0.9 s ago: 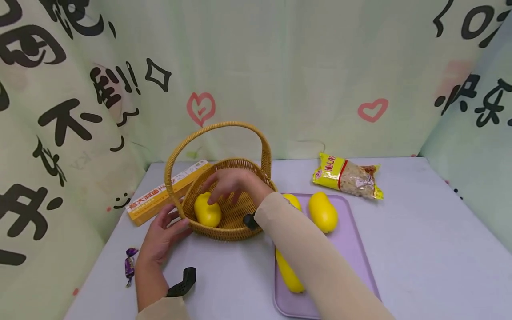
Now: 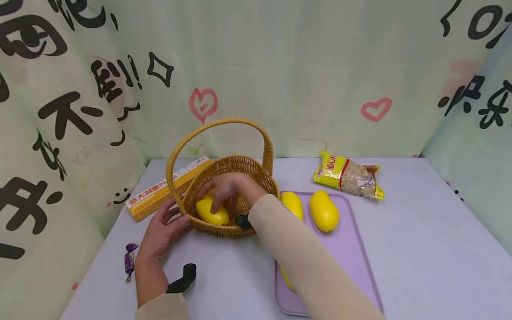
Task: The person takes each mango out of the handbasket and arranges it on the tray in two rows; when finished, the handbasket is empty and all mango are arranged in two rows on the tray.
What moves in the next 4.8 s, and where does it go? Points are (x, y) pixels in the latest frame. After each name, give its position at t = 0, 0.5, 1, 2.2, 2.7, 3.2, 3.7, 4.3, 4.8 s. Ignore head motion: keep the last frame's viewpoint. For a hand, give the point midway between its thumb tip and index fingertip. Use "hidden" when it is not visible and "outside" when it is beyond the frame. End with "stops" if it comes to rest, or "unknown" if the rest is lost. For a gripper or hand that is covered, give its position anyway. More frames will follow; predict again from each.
yellow mango: (212, 212) (215, 213) (218, 205) (241, 199) (257, 206) (288, 207) (313, 217) (333, 242) (335, 262)
right hand: (212, 206) (213, 209) (218, 200) (239, 192) (256, 200) (287, 200) (312, 207) (331, 232) (330, 252)

